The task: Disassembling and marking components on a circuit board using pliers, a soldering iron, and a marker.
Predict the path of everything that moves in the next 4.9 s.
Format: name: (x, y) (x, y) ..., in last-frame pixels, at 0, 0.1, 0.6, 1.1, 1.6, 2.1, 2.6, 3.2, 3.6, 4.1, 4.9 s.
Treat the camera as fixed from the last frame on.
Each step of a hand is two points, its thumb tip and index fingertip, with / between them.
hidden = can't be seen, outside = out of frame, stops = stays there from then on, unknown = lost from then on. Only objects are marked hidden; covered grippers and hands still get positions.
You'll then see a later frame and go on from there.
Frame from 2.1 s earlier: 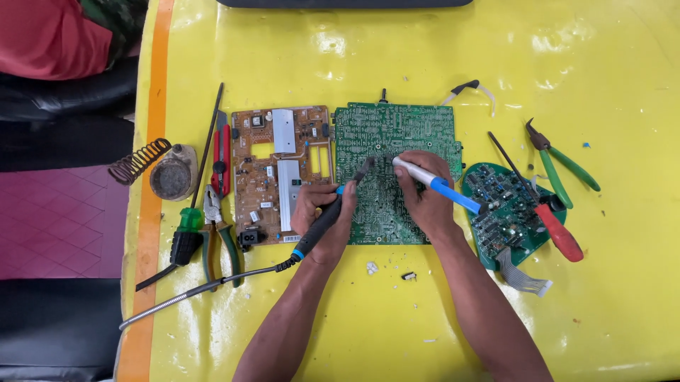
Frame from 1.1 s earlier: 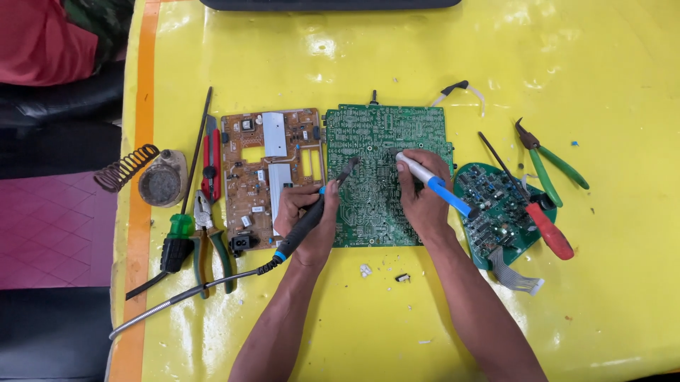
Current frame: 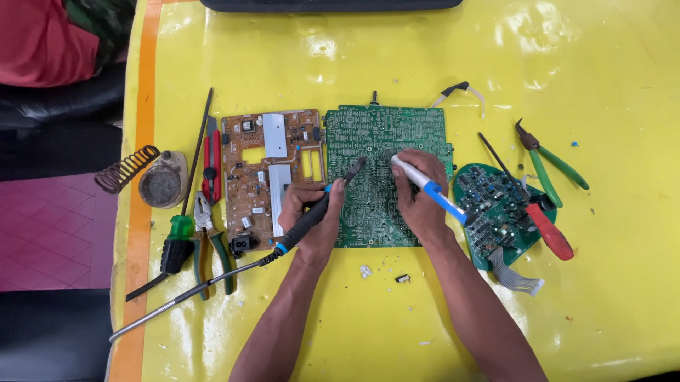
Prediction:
black and blue soldering iron: (310, 218) (309, 216) (315, 213) (329, 211) (328, 206) (321, 200) (321, 200) (329, 201) stops
left hand: (340, 183)/(321, 199) (339, 181)/(322, 197) (349, 179)/(330, 192) (360, 180)/(340, 195) (357, 171)/(339, 189) (351, 165)/(334, 182) (351, 164)/(335, 182) stops

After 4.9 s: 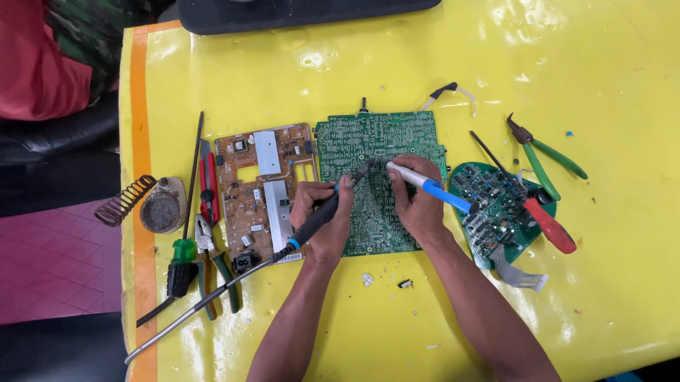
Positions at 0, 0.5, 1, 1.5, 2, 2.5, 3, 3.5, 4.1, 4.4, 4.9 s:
black and blue soldering iron: (320, 216) (303, 205) (293, 216) (262, 245) (280, 223) (315, 232) stops
left hand: (344, 178)/(331, 197) (332, 174)/(316, 192) (321, 178)/(304, 197) (320, 199)/(296, 218) (424, 110)/(364, 171) (338, 192)/(325, 210) (337, 195)/(324, 213) (337, 198)/(322, 216) stops

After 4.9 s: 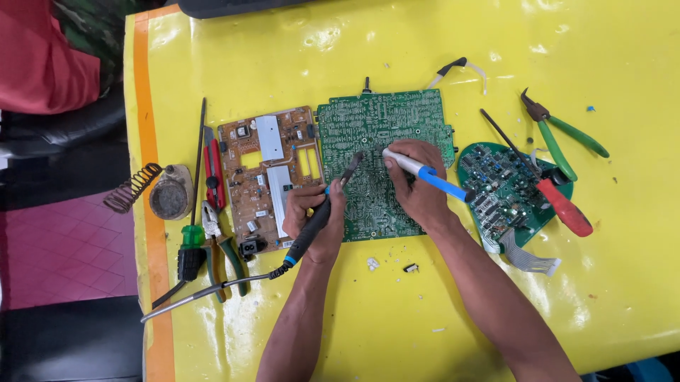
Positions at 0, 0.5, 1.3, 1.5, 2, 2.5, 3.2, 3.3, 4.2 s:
white and blue marker-like pen tool: (426, 174) (436, 174) (433, 174) (432, 170) (433, 173) (437, 174) (436, 170) (431, 175) (442, 169)

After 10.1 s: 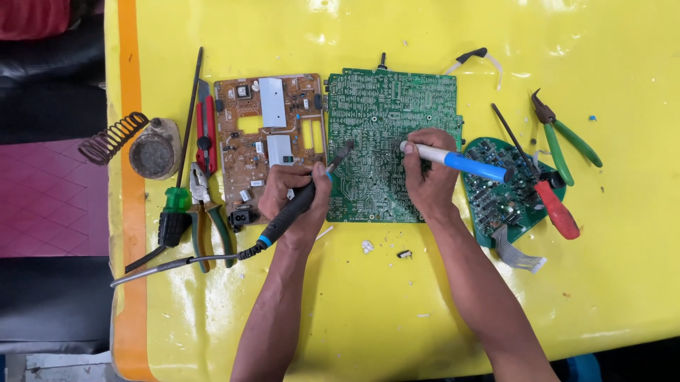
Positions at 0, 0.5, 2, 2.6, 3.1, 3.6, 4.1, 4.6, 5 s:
black and blue soldering iron: (296, 207) (301, 204) (311, 205) (313, 205) (312, 207) stops
left hand: (318, 165)/(308, 188) (323, 166)/(312, 186) (333, 170)/(321, 189) stops

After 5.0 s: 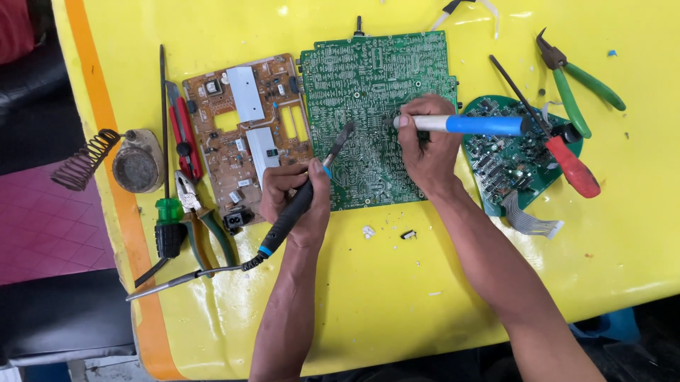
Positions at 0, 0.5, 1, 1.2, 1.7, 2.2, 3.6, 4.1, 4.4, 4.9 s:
white and blue marker-like pen tool: (454, 124) (452, 123) (452, 123) (450, 125) (451, 129) (451, 126) (436, 132) (445, 129) (442, 129) (446, 133)
left hand: (314, 161)/(304, 184) (315, 159)/(306, 182) (327, 159)/(314, 180) (328, 161)/(317, 182) (332, 161)/(318, 181) (331, 161)/(318, 182) (321, 160)/(311, 183) (320, 159)/(309, 182) (315, 158)/(305, 182) (314, 156)/(303, 183)
right hand: (403, 115)/(405, 115) (403, 115)/(405, 114) (406, 114)/(405, 115) (400, 115)/(401, 116) (399, 116)/(401, 117) (403, 113)/(405, 112) (388, 119)/(392, 112) (394, 118)/(395, 113) (393, 117)/(393, 112) (398, 111)/(400, 105)

